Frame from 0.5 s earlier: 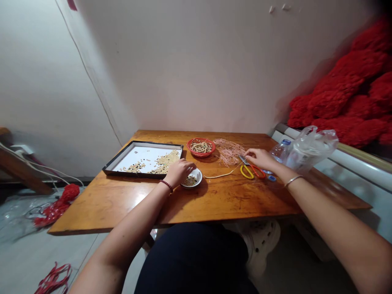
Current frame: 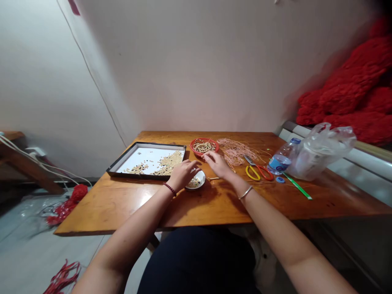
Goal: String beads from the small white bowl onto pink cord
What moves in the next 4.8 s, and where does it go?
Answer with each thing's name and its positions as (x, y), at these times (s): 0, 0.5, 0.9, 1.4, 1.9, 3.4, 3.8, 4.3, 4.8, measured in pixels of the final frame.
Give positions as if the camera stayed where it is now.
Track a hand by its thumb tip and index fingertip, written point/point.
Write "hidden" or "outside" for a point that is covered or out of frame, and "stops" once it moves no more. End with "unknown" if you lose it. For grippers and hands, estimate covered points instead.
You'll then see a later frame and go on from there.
pink cord strung with beads: (214, 178) (231, 173) (216, 178) (213, 179) (233, 172) (230, 175) stops
left hand: (201, 169)/(200, 165) (199, 168)/(197, 166) (189, 162)/(187, 163) (195, 179)/(191, 180) (198, 167)/(195, 168) (191, 182)/(191, 181) (192, 179)/(193, 178) (196, 168)/(195, 165) (196, 166)/(193, 164)
right hand: (206, 156)/(203, 158) (200, 162)/(201, 168) (206, 155)/(209, 163) (208, 155)/(210, 161) (201, 160)/(201, 164) (204, 157)/(209, 166) (203, 158)/(205, 166) (203, 160)/(209, 168) (203, 162)/(209, 169)

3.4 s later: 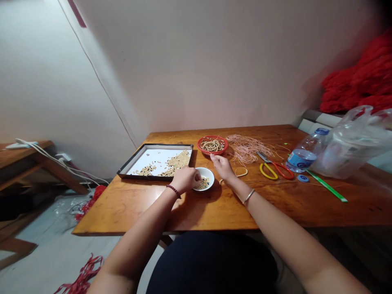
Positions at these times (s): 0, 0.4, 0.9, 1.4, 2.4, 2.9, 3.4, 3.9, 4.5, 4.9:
left hand: (199, 182)/(199, 181) (200, 179)/(201, 178) (203, 167)/(202, 164) (202, 165)/(199, 163) (207, 168)/(205, 168) (203, 167)/(207, 167) (203, 165)/(200, 160) (200, 179)/(201, 176) (202, 183)/(201, 180) (202, 182)/(201, 182)
right hand: (211, 155)/(217, 165) (210, 156)/(213, 165) (210, 159)/(218, 167) (210, 160)/(218, 168) (207, 163)/(212, 170) (208, 160)/(212, 169) (206, 162)/(209, 172) (211, 156)/(212, 164) (214, 152)/(221, 164) (211, 155)/(219, 165)

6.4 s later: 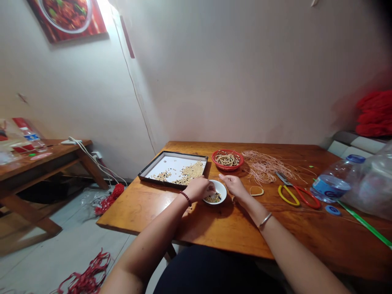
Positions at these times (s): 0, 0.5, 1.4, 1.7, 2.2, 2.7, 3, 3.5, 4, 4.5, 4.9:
left hand: (213, 192)/(214, 192) (217, 175)/(216, 174) (219, 175)/(219, 175) (218, 174)/(218, 174) (218, 174)/(218, 175) (219, 176)/(216, 175) (219, 178)/(218, 177) (219, 179)/(217, 179) (217, 175)/(215, 174) stops
right hand: (219, 174)/(227, 184) (221, 174)/(232, 183) (223, 174)/(234, 184) (224, 173)/(236, 184) (224, 174)/(235, 184) (221, 175)/(222, 182) (218, 177)/(216, 180) (218, 178)/(220, 184) (219, 175)/(225, 184) (220, 175)/(227, 184) (221, 174)/(228, 184)

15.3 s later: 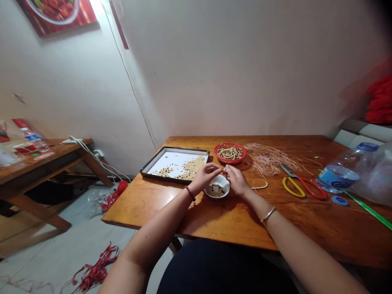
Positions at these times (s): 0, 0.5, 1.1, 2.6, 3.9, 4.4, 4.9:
left hand: (224, 171)/(222, 171) (220, 167)/(222, 168) (226, 176)/(225, 177) (225, 177)/(225, 175) (214, 162)/(214, 158) (216, 163)/(215, 165) (218, 165)/(216, 166)
right hand: (226, 166)/(226, 174) (227, 168)/(229, 165) (228, 167)/(229, 166) (226, 169)/(224, 165) (223, 169)/(224, 174) (225, 166)/(224, 169) (222, 170)/(221, 175)

